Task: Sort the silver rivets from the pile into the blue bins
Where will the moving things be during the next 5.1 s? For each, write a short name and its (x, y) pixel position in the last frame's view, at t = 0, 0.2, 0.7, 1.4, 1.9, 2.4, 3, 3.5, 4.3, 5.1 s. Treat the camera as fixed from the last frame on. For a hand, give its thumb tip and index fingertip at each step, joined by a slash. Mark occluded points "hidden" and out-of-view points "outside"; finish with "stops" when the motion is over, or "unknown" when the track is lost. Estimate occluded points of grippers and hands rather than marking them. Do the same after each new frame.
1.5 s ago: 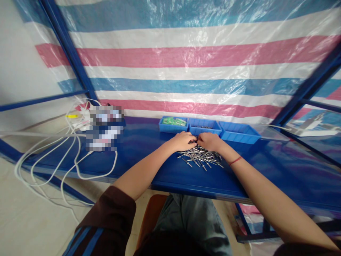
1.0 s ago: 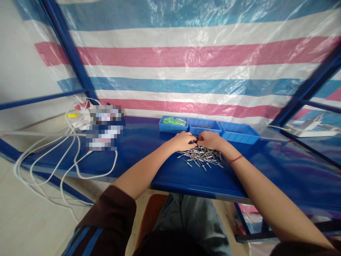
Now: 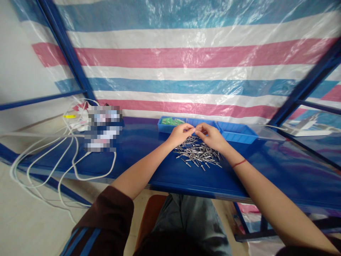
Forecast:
silver rivet: (194, 129) (195, 129) (195, 126) (205, 122) hidden hidden hidden hidden hidden hidden
silver rivet: hidden hidden hidden hidden hidden hidden hidden (195, 137) (198, 129) (205, 125)
left hand: (194, 130)/(195, 131) (194, 129)/(195, 131) (193, 125)/(195, 125) (193, 133)/(195, 135) (193, 134)/(190, 138) (188, 143)/(191, 144) (192, 146)/(190, 148) (194, 136)/(193, 139) (198, 131)/(198, 133) (194, 137)/(195, 140)
right hand: (195, 131)/(195, 132) (194, 130)/(196, 130) (196, 127)/(196, 129) (204, 121)/(206, 120) (200, 143)/(196, 145) (198, 142)/(193, 141) (197, 143)/(195, 145) (195, 140)/(196, 142) (198, 128)/(201, 130) (205, 125)/(204, 126)

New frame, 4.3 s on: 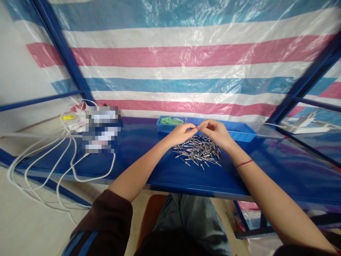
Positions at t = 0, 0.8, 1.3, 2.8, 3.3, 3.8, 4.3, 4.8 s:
silver rivet: (197, 128) (205, 124) hidden hidden hidden hidden hidden hidden
silver rivet: hidden hidden hidden (199, 136) (199, 134) (198, 128) (202, 121) hidden
left hand: (197, 130)/(197, 132) (193, 137)/(194, 139) (197, 157)/(197, 153) (197, 138)/(197, 139) (197, 136)/(197, 138) (196, 127)/(197, 129) (194, 134)/(195, 132) (193, 139)/(193, 141)
right hand: (197, 127)/(201, 129) (204, 124)/(204, 125) (203, 153)/(199, 155) (200, 139)/(199, 135) (201, 137)/(200, 136) (198, 130)/(198, 131) (202, 122)/(202, 122) (202, 127)/(201, 130)

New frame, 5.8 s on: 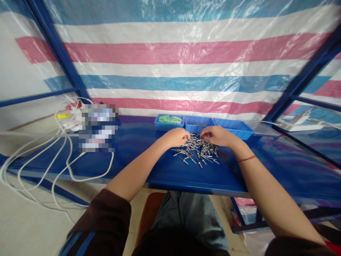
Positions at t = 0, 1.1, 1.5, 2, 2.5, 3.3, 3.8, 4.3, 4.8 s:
silver rivet: hidden hidden hidden hidden (194, 125) (193, 122) (199, 119) hidden hidden
left hand: (185, 138)/(190, 140) (186, 144)/(188, 144) (186, 144)/(189, 143) (187, 144)/(189, 144) (194, 136)/(192, 133) (190, 122)/(191, 121) (189, 125)/(191, 123) (187, 136)/(191, 138) (189, 137)/(191, 139)
right hand: (205, 138)/(199, 139) (205, 139)/(198, 142) (197, 141)/(198, 143) (196, 140)/(195, 142) (196, 126)/(194, 124) (195, 121)/(195, 124) (200, 119)/(200, 117) (198, 145)/(193, 147) (194, 144)/(192, 147)

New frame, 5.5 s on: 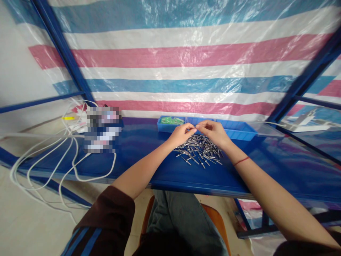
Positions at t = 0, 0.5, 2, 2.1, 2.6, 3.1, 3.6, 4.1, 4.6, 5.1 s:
left hand: (196, 130)/(195, 132) (194, 126)/(193, 126) (310, 241)/outside (256, 166)/(255, 176) (194, 133)/(195, 134) (186, 132)/(186, 135) (176, 135)/(179, 136) (194, 143)/(197, 145) (194, 145)/(198, 145) (195, 147)/(197, 145)
right hand: (195, 126)/(196, 128) (200, 124)/(198, 126) (200, 126)/(198, 123) (202, 126)/(200, 125) (205, 129)/(202, 132) (215, 139)/(209, 140) (215, 143)/(208, 143) (207, 143)/(202, 144) (203, 144)/(199, 145) (201, 143)/(200, 145)

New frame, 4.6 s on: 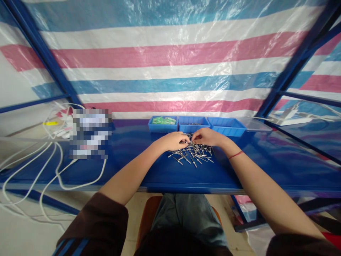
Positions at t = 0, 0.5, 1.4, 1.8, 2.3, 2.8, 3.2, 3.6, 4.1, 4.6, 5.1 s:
silver rivet: hidden hidden (188, 123) (187, 121) (187, 120) (192, 114) (198, 119) hidden hidden hidden hidden
left hand: (186, 145)/(189, 144) (186, 146)/(189, 144) (186, 124)/(186, 122) (185, 122)/(185, 119) (185, 120)/(184, 122) (177, 116)/(179, 119) (189, 136)/(192, 133) (188, 141)/(193, 140) (188, 141)/(193, 136) (190, 128)/(190, 126) (187, 123)/(187, 123)
right hand: (195, 143)/(191, 144) (193, 142)/(192, 144) (188, 124)/(188, 128) (189, 122)/(187, 122) (187, 124)/(189, 121) (192, 115)/(192, 114) (200, 122)/(196, 123) (198, 143)/(201, 146) (195, 143)/(198, 145) (188, 125)/(190, 128) (186, 124)/(186, 128)

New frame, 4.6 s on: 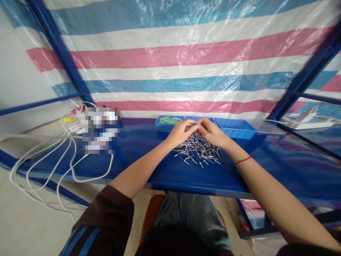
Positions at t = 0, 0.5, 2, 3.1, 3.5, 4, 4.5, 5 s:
silver rivet: (197, 125) (195, 123) (202, 119) hidden hidden hidden hidden hidden
left hand: (198, 128)/(197, 126) (195, 123)/(195, 123) (196, 135)/(197, 134) (192, 141)/(196, 141) (193, 142)/(196, 142) (193, 142)/(196, 142) (199, 132)/(199, 131) (195, 125)/(196, 124)
right hand: (195, 125)/(198, 128) (194, 124)/(194, 128) (203, 121)/(202, 117) (208, 149)/(203, 151) (208, 149)/(205, 149) (207, 147)/(205, 148) (199, 132)/(200, 133) (196, 127)/(197, 126)

